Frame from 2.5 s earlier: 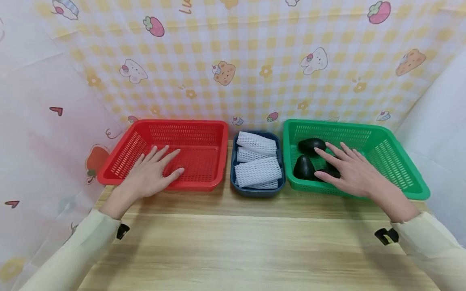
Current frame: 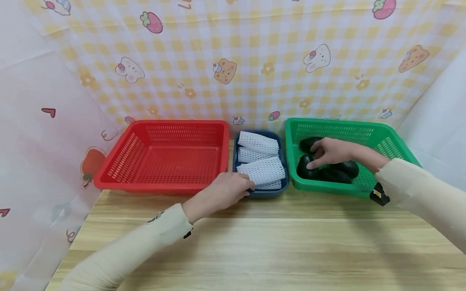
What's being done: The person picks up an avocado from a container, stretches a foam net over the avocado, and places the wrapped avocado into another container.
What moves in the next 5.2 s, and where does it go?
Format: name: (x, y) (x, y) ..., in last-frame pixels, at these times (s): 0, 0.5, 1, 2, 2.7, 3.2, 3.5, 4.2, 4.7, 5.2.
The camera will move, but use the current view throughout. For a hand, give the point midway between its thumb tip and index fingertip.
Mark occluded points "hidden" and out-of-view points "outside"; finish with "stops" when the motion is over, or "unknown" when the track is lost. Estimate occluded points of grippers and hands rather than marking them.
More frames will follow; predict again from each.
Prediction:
dark green avocado: (307, 167) (306, 167) (304, 166) (313, 154) (309, 148) (303, 154) (292, 164) (283, 183) (278, 197) (274, 208)
right hand: (308, 159) (304, 165) (302, 166) (308, 153) (303, 148) (295, 157) (285, 167) (278, 185) (274, 199) (270, 211)

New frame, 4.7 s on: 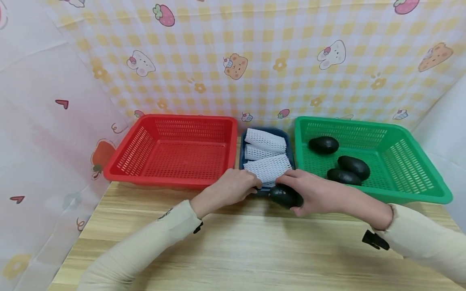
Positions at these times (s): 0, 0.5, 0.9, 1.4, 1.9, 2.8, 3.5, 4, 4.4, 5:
dark green avocado: (286, 196) (281, 207) (280, 214) (278, 217) (276, 218) (276, 217) (276, 217) (276, 218) (277, 217) (282, 227)
left hand: (256, 193) (256, 192) (256, 192) (256, 192) (258, 192) (270, 172) (266, 170) (267, 170) (267, 173) (270, 169)
right hand: (281, 198) (277, 210) (277, 216) (275, 219) (273, 221) (272, 221) (272, 220) (272, 220) (273, 218) (274, 214)

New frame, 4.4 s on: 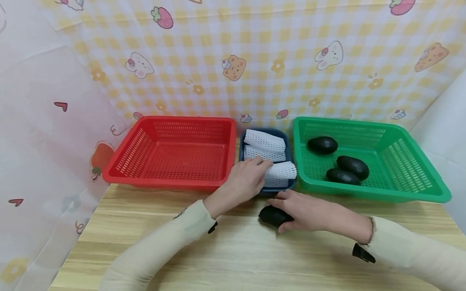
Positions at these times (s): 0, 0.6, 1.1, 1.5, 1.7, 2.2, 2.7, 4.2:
dark green avocado: (277, 217) (282, 227) (274, 239) stops
white foam net sleeve: (273, 171) (276, 168) (273, 165) (270, 161) (269, 159) (266, 159) stops
left hand: (267, 173) (269, 169) (266, 167) (264, 164) (263, 163) (260, 162) (259, 162) (236, 155)
right hand: (272, 218) (273, 214) (276, 206) (285, 189) (290, 182) (292, 167) (288, 169) (287, 170)

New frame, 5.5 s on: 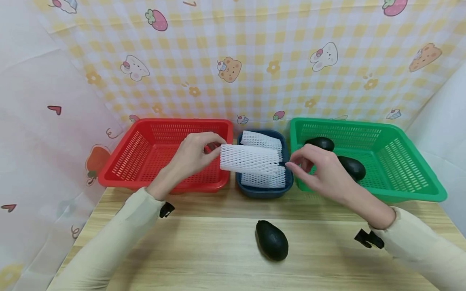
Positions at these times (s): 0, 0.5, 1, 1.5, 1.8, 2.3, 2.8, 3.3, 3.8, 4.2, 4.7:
dark green avocado: (272, 240) (272, 240) (272, 240) (272, 241) (270, 236) (271, 231) (276, 214) (288, 196) (301, 175) (302, 166) (299, 163)
right hand: (286, 169) (280, 192) (269, 224) (269, 241) (269, 246) (270, 239) (274, 221) (286, 200) (298, 180) (300, 171) (297, 166)

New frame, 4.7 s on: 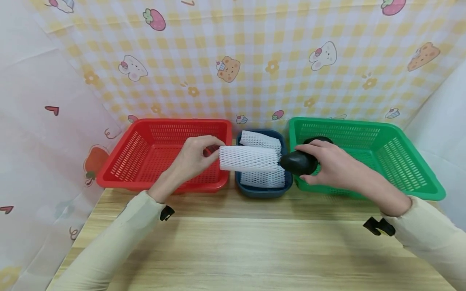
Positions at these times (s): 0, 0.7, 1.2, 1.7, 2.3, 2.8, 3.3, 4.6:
dark green avocado: (299, 162) (284, 161) (278, 161) (277, 162) (274, 165) (270, 163) stops
left hand: (222, 152) (225, 152) (226, 153) (232, 153) (260, 169) (258, 165) stops
right hand: (296, 166) (282, 162) (274, 163) (273, 165) (269, 166) (273, 163) (278, 164) (281, 164)

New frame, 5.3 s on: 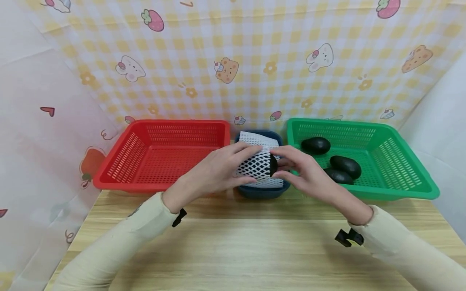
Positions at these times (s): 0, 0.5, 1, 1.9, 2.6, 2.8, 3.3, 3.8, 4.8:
left hand: (256, 168) (259, 169) (260, 167) (259, 169) (259, 170) (259, 170) (258, 170) (263, 175) (252, 169)
right hand: (270, 166) (270, 167) (268, 165) (271, 166) (268, 165) (268, 165) (276, 159) (254, 167) (258, 168)

